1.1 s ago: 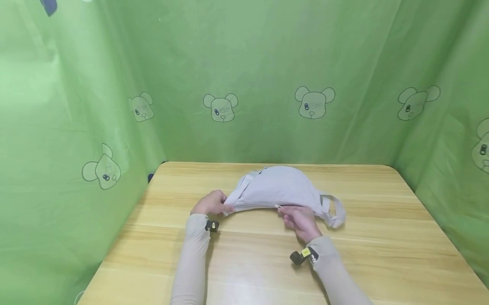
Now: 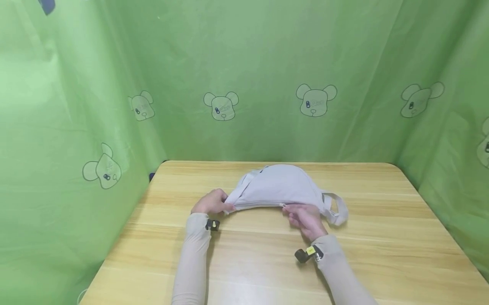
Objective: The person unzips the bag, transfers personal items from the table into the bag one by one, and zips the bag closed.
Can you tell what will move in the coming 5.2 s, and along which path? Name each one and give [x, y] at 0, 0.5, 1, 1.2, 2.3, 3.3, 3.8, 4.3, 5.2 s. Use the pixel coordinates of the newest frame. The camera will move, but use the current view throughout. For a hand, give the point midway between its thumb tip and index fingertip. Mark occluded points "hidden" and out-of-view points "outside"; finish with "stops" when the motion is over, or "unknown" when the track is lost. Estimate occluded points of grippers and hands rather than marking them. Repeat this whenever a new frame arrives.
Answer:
right hand: [296, 206] [299, 206] [300, 206] [301, 206] [305, 205] [311, 204] [313, 204] stops

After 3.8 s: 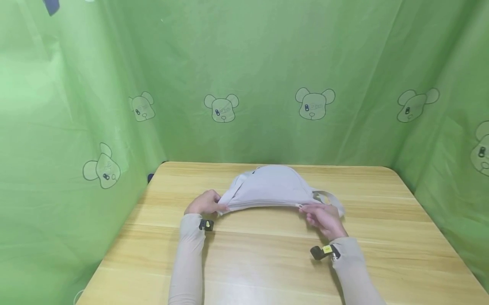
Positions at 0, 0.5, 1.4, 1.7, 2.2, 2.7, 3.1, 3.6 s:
right hand: [312, 206] [315, 205] [315, 206] [315, 206] [320, 206] [319, 207] [322, 214] unknown

